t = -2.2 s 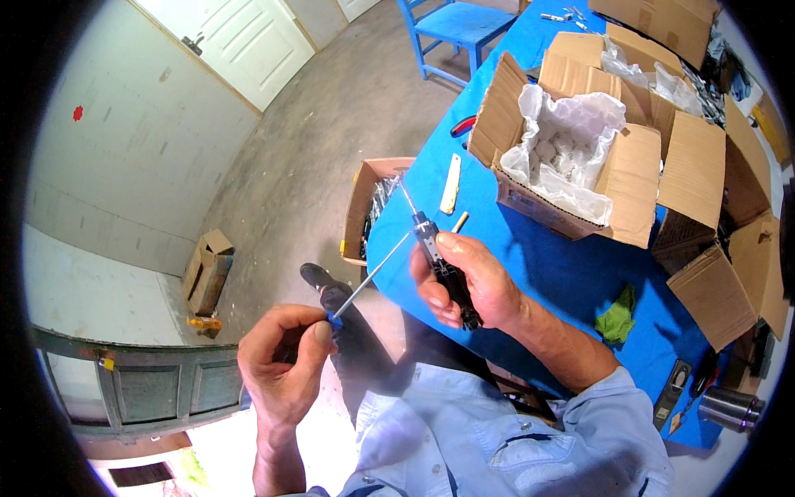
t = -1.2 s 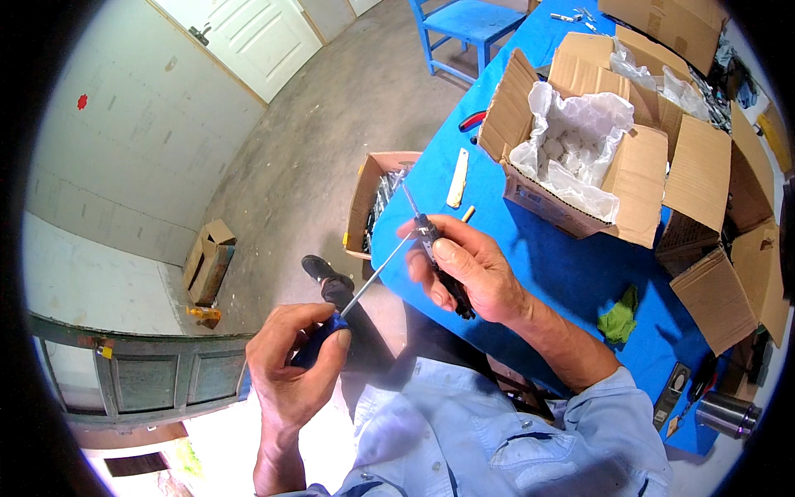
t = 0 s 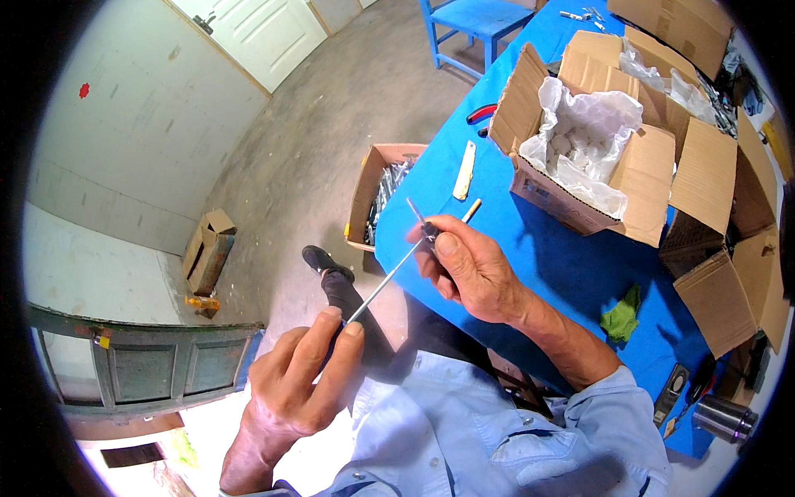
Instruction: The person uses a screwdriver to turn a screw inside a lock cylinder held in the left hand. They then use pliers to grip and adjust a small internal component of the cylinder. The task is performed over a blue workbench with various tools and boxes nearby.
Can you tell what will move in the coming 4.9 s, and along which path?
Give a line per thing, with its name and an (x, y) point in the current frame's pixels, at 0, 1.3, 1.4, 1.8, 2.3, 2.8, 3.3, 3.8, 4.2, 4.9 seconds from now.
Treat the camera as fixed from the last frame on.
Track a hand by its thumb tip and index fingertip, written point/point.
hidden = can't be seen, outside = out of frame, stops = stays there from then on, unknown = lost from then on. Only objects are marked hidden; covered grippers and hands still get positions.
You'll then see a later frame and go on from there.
blue-handled screwdriver: (355, 316) (359, 325) (358, 326) (365, 322) (369, 326) (370, 315) (366, 321) (372, 318) (370, 319) (363, 322)
black and silver lock cylinder tool with thin rod: (437, 246) (421, 271) (422, 272) (437, 285) (429, 286) (428, 277) stops
left hand: (341, 349)/(352, 329) (345, 330)/(353, 328) (347, 331)/(353, 328) (356, 348)/(352, 327) (355, 357)/(364, 328) (361, 330)/(364, 319) (361, 332)/(361, 322) (355, 347)/(361, 319) (358, 324)/(363, 326) (358, 344)/(350, 325)
right hand: (437, 239)/(408, 241) (419, 270)/(409, 274) (420, 270)/(408, 277) (431, 267)/(408, 278) (426, 272)/(410, 285) stops

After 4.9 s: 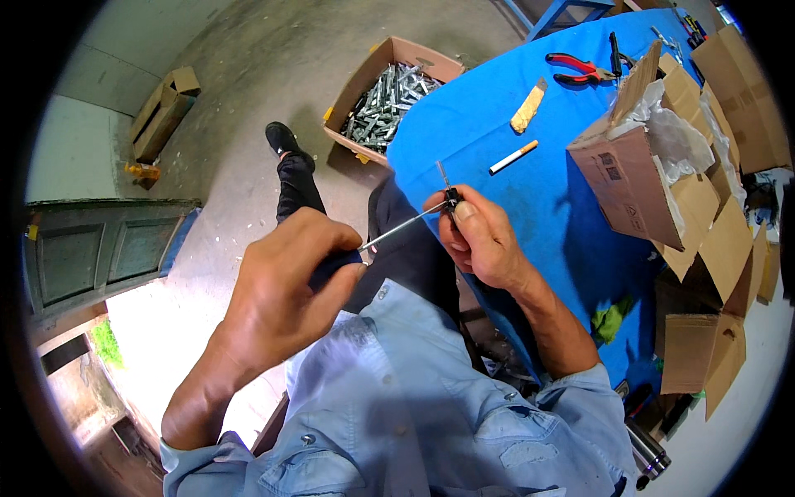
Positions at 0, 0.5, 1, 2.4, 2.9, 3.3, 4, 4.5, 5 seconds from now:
blue-handled screwdriver: (368, 246) (374, 247) (364, 251) (360, 252) (363, 253) (366, 257) (362, 255) (351, 261) (359, 266)
black and silver lock cylinder tool with thin rod: (453, 209) (457, 208) (454, 211) (450, 213) (453, 212) (455, 216) (461, 226) stops
left hand: (352, 275)/(348, 246) (358, 263)/(362, 250) (353, 261)/(349, 246) (347, 274)/(339, 250) (345, 286)/(360, 266) (347, 248)/(348, 252) (349, 274)/(346, 254) (337, 279)/(334, 260) (346, 285)/(342, 265)

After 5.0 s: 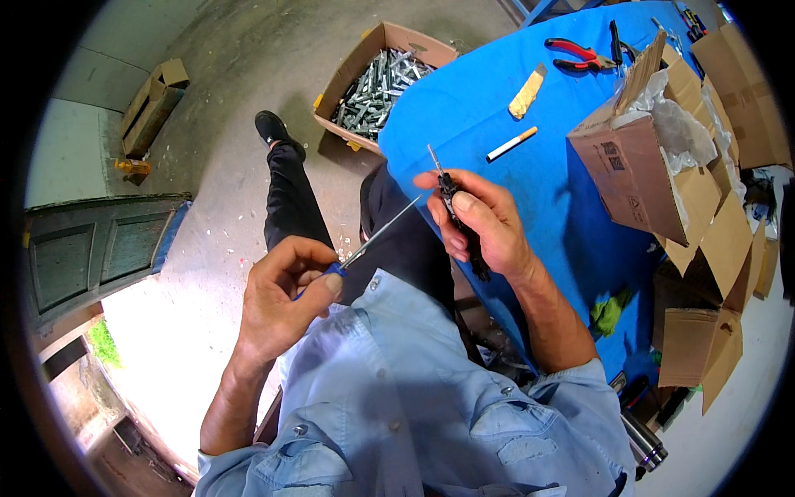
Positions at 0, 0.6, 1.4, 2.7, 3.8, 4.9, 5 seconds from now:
blue-handled screwdriver: (350, 260) (367, 268) (346, 270) (347, 259) (347, 259) (345, 253) (346, 252)
black and silver lock cylinder tool with thin rod: (457, 217) (461, 210) (450, 213) (442, 204) stops
left hand: (337, 280)/(333, 258) (343, 282)/(343, 267) (323, 308)/(318, 278) (322, 295)/(318, 270) (325, 297)/(326, 273) (324, 257)/(332, 256) (329, 259)/(331, 253)
right hand: (453, 199)/(420, 183) (440, 207)/(438, 217) (450, 201)/(415, 192) (444, 202)/(410, 190) (441, 204)/(409, 194) (438, 210)/(421, 207) (440, 207)/(420, 207)

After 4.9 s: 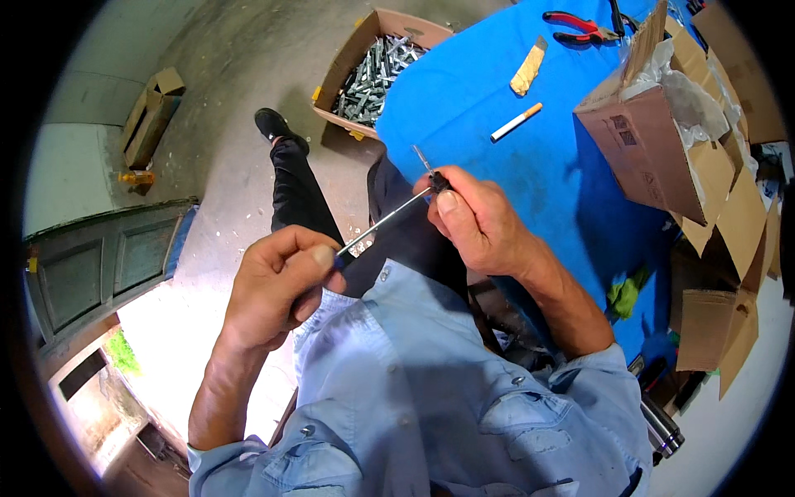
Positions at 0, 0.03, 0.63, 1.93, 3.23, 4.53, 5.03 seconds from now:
blue-handled screwdriver: (348, 247) (349, 247) (349, 248) (350, 244) (351, 247) (319, 247) (261, 280)
black and silver lock cylinder tool with thin rod: (441, 191) (442, 191) (447, 191) (447, 192) (445, 194) (466, 213) (370, 258)
left hand: (326, 253)/(335, 251) (331, 256)/(334, 249) (333, 264)/(332, 250) (326, 239)/(332, 231) (323, 234)/(333, 234) (298, 259)/(306, 245) (251, 300)/(250, 277)
right hand: (442, 196)/(425, 194) (444, 194)/(424, 194) (444, 202)/(428, 194) (445, 201)/(430, 200) (443, 201)/(428, 202) (471, 170)/(419, 157) (357, 219)/(320, 168)

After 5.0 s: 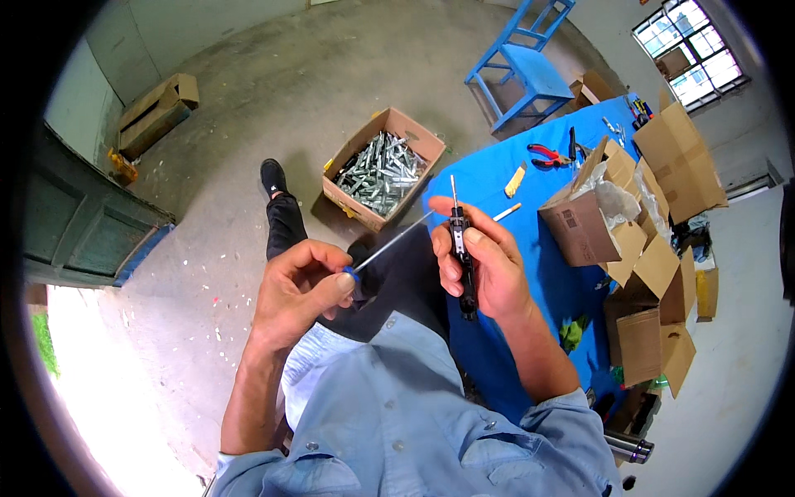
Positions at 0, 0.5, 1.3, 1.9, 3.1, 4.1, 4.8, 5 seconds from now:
blue-handled screwdriver: (361, 266) (323, 260) (329, 276) (323, 219) (324, 223) (341, 230) (338, 229) (342, 240)
black and silver lock cylinder tool with thin rod: (462, 253) (423, 235) (435, 255) (377, 318) (368, 315) (380, 324) (382, 319) (414, 297)
left hand: (351, 279)/(343, 266) (310, 281)/(305, 262) (319, 294)/(311, 277) (335, 250)/(337, 255) (342, 246)/(341, 268) (360, 254)/(351, 278) (353, 255)/(344, 278) (358, 269)/(338, 285)
right hand: (471, 226)/(435, 202) (431, 212)/(400, 185) (447, 231)/(413, 197) (374, 302)/(341, 291) (370, 334)/(349, 291) (382, 341)/(365, 297) (380, 327)/(365, 291) (410, 316)/(402, 273)

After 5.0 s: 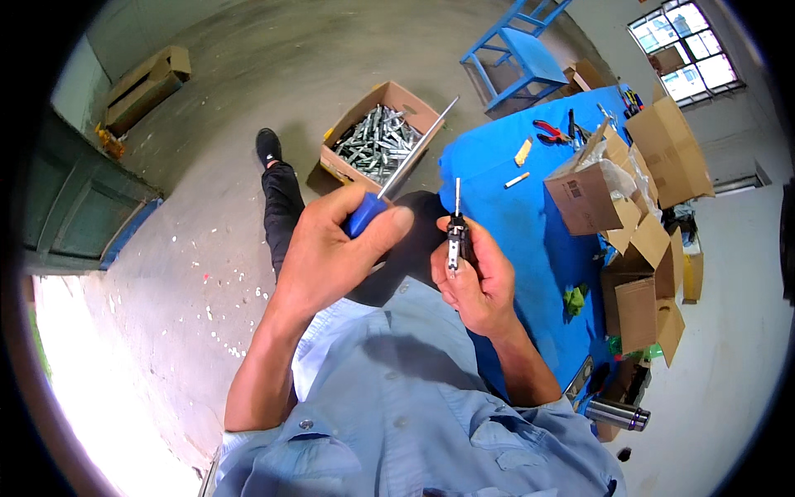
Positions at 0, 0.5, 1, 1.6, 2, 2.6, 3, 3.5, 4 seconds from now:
blue-handled screwdriver: (389, 185) (408, 223) (430, 256) (447, 256) (455, 256) (457, 258) (457, 259) (451, 258) (446, 257)
black and silver lock cylinder tool with thin rod: (455, 246) (486, 244) (512, 231) (511, 231) (510, 235) (510, 232) (510, 228) (507, 227) (503, 221)
left hand: (407, 213)/(379, 233) (414, 251)/(400, 244) (436, 270)/(419, 259) (452, 267)/(435, 261) (462, 266)/(443, 262) (464, 270)/(449, 271) (458, 273)/(450, 262) (449, 275)/(445, 261) (447, 271)/(442, 256)
right hand: (452, 264)/(440, 224) (484, 255)/(466, 217) (513, 240)/(504, 199) (510, 240)/(505, 206) (508, 246)/(506, 211) (504, 250)/(509, 209) (509, 238)/(499, 209) (507, 235)/(493, 209) (506, 227)/(488, 206)

